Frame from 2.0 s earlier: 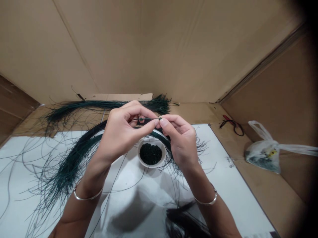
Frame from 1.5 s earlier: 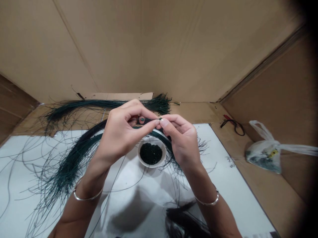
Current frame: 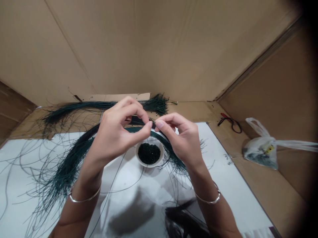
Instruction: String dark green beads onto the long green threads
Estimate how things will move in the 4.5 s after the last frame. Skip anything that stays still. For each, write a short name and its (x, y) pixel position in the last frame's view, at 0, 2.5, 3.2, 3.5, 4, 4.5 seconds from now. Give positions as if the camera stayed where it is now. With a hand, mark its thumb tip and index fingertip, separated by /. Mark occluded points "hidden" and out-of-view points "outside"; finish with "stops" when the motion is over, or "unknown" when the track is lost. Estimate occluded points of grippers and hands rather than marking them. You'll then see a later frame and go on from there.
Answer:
long green thread with beads: (139, 122) (141, 127) (157, 118) (156, 118) (152, 121) (146, 128)
left hand: (150, 122)/(147, 124) (152, 125)/(151, 131) (161, 125)/(160, 131) (158, 123)/(158, 131) (157, 125)/(158, 133) (157, 127)/(157, 136)

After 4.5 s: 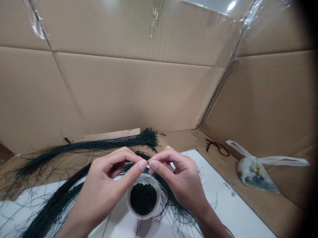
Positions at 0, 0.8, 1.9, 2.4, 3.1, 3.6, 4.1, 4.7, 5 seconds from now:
long green thread with beads: (135, 163) (119, 165) (122, 165) (122, 163) (122, 163) (122, 162) (122, 163) (123, 163) (125, 165)
dark green bead: hidden hidden (148, 156) (145, 156) (145, 156) (144, 156) (144, 156) (142, 159) (143, 164)
left hand: (145, 162)/(146, 170) (135, 162)/(134, 170) (138, 161)/(138, 168) (139, 160)/(137, 166) (138, 159)/(138, 165) (138, 160)/(137, 166) (138, 160)/(137, 166) (137, 160)/(136, 167) (139, 165)/(137, 172)
right hand: (148, 160)/(149, 169) (140, 189)/(141, 180) (149, 154)/(147, 151) (145, 154)/(145, 153) (145, 155)/(146, 152) (145, 155)/(145, 152) (145, 155)/(145, 153) (142, 157)/(142, 155) (143, 162)/(144, 160)

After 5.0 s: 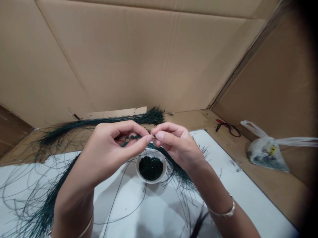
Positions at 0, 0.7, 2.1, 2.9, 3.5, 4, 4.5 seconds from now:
left hand: (149, 137)/(146, 144) (147, 135)/(145, 140) (147, 135)/(145, 142) (148, 135)/(146, 140) (150, 134)/(150, 138) (153, 134)/(156, 130) (148, 133)/(142, 135)

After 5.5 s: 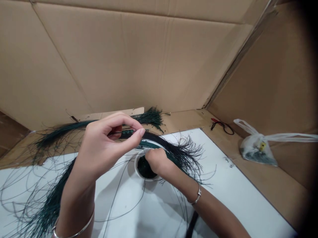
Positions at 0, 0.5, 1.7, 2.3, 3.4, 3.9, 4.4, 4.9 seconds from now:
left hand: (138, 130)/(139, 134) (140, 130)/(139, 135) (143, 130)/(142, 133) (143, 129)/(142, 133) (143, 130)/(141, 133) stops

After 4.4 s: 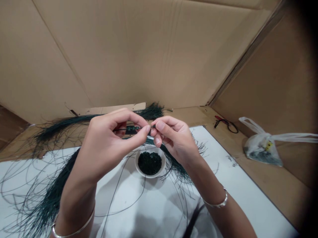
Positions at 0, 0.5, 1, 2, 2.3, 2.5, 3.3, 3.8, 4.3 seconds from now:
left hand: (147, 128)/(145, 132) (148, 127)/(147, 131) (148, 127)/(146, 132) (147, 128)/(146, 132) (148, 127)/(146, 130) (147, 127)/(147, 129) (154, 129)/(150, 132) (155, 129)/(156, 125) (146, 128)/(146, 123)
right hand: (155, 122)/(154, 125) (156, 121)/(153, 125) (154, 122)/(154, 127) (154, 123)/(156, 129) (153, 123)/(155, 129) (154, 123)/(156, 130) (151, 128)/(154, 127) (154, 124)/(157, 131) (161, 123)/(165, 130)

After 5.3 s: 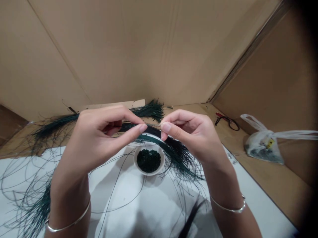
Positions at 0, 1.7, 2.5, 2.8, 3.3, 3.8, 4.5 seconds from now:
long green thread with beads: (128, 126) (100, 123) (124, 129) stops
left hand: (148, 126)/(146, 129) (128, 120)/(121, 122) (148, 126)/(146, 131) (150, 125)/(148, 132) (151, 126)/(148, 132) (151, 126)/(149, 132) (152, 123)/(150, 131)
right hand: (157, 126)/(160, 129) (148, 147)/(149, 151) (156, 116)/(155, 119) (156, 117)/(154, 120) (157, 116)/(156, 120) (156, 117)/(157, 121) (155, 119)/(156, 121)

